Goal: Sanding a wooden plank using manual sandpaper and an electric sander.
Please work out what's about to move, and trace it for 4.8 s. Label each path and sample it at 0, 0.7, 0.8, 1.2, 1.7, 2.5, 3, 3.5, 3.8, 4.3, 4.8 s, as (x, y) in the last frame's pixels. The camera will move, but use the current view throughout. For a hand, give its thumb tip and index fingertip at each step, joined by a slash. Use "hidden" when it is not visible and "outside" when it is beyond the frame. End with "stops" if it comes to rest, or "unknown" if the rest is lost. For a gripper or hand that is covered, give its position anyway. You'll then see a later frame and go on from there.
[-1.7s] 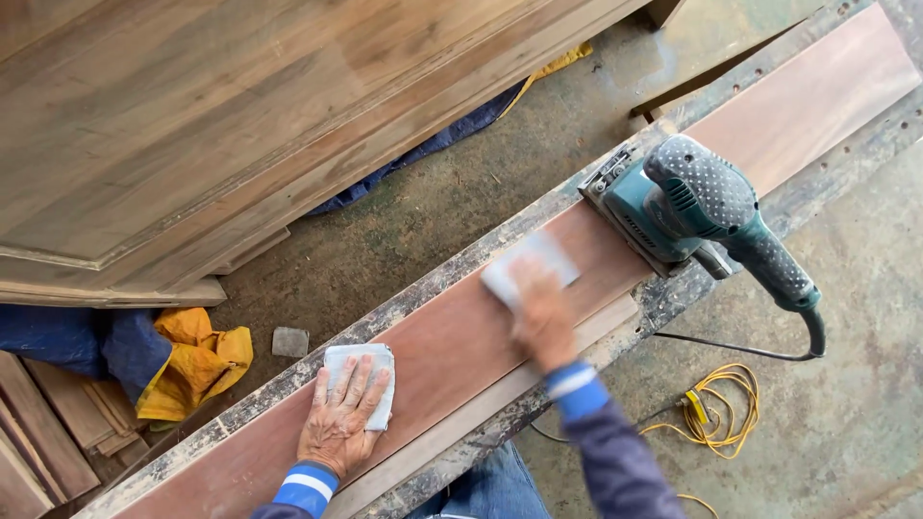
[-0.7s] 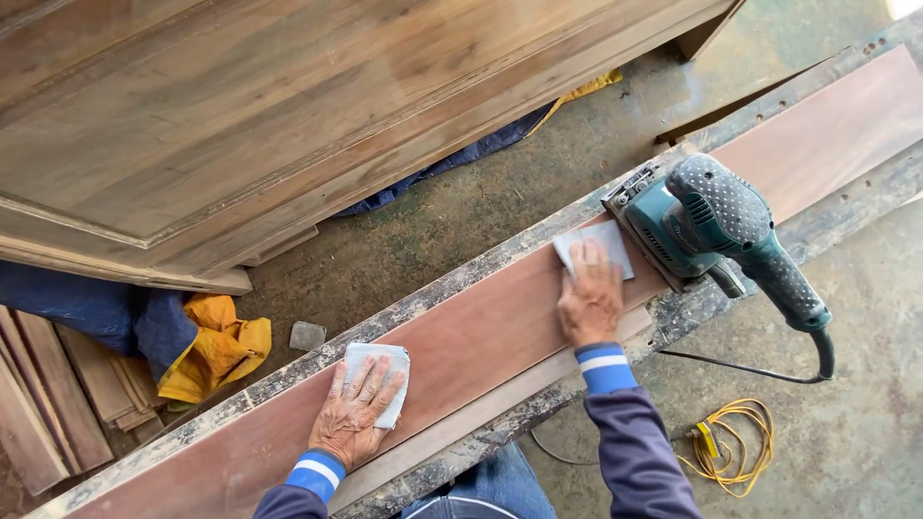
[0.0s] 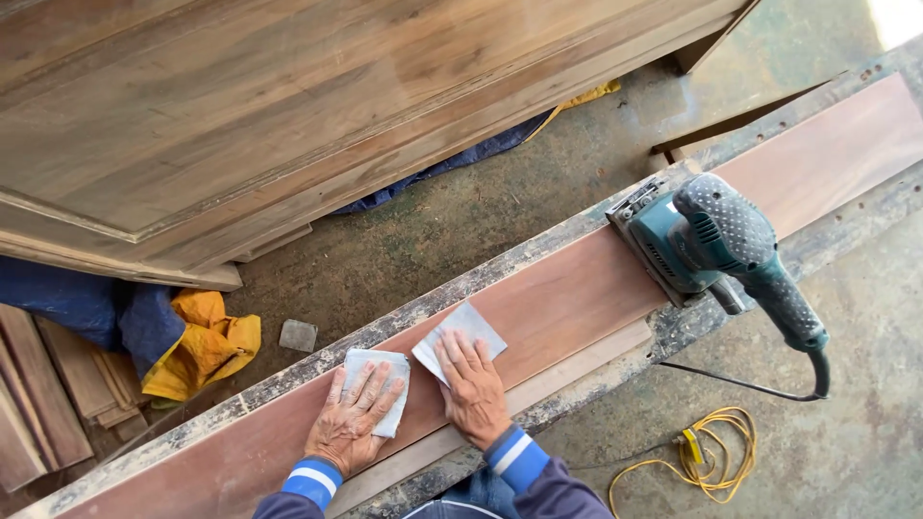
thin gray sandpaper square: (459, 343) (574, 262) (586, 263) (636, 320) (499, 391) (559, 361) (502, 387) (460, 329) (589, 258) (478, 309) (332, 387)
thick folded pale sandpaper pad: (375, 391) (370, 389) (371, 390) (504, 321) (345, 399) (326, 413) (332, 410) (335, 412) (341, 413) (328, 413) (268, 444)
left hand: (396, 425)/(399, 380) (392, 424)/(396, 378) (392, 425)/(396, 377) (508, 363)/(529, 315) (353, 430)/(381, 391) (337, 444)/(353, 407) (343, 442)/(357, 403) (345, 447)/(360, 406) (353, 446)/(366, 405) (343, 451)/(351, 408) (290, 475)/(291, 430)
right hand: (461, 364)/(458, 326) (545, 288)/(544, 261) (553, 285)/(561, 255) (603, 336)/(614, 308) (508, 413)/(502, 376) (549, 374)/(559, 345) (506, 410)/(503, 371) (471, 354)/(458, 320) (559, 279)/(557, 259) (476, 338)/(462, 306) (344, 409)/(323, 378)

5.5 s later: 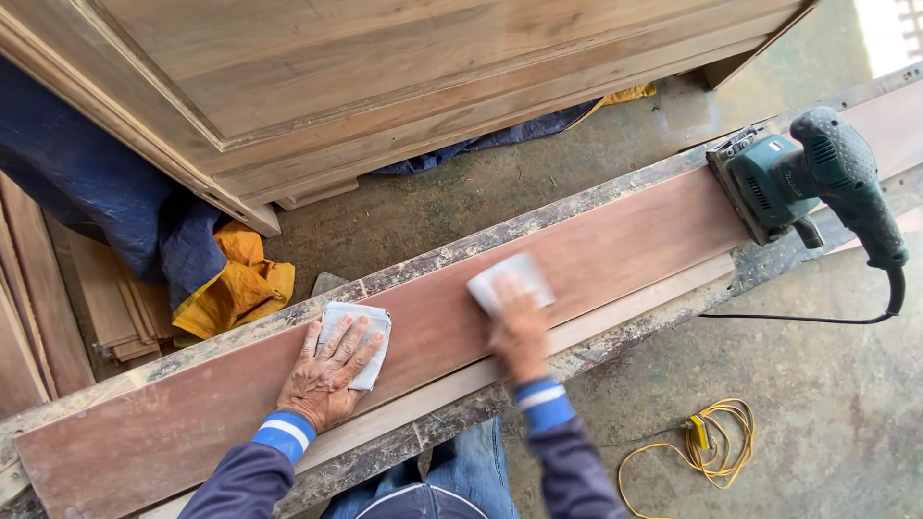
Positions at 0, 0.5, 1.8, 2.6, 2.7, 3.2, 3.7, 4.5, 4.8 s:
thin gray sandpaper square: (511, 287) (514, 325) (448, 337) (584, 241) (669, 207) (563, 245) (523, 300) (710, 257) (586, 317)
thick folded pale sandpaper pad: (352, 345) (389, 332) (359, 364) (436, 325) (436, 334) (427, 343) (417, 339) stops
left hand: (372, 379)/(379, 335) (422, 364)/(418, 315) (374, 397)/(383, 355) (447, 368)/(461, 322) (445, 373)/(459, 326) (434, 377)/(451, 337) (424, 377)/(444, 330) (432, 369)/(446, 327) (432, 370)/(448, 328)
right hand: (503, 315)/(496, 285) (510, 350)/(505, 312) (459, 362)/(448, 323) (578, 272)/(569, 239) (639, 227)/(640, 199) (561, 279)/(555, 244) (536, 322)/(523, 282) (675, 278)/(682, 254) (594, 336)/(590, 301)

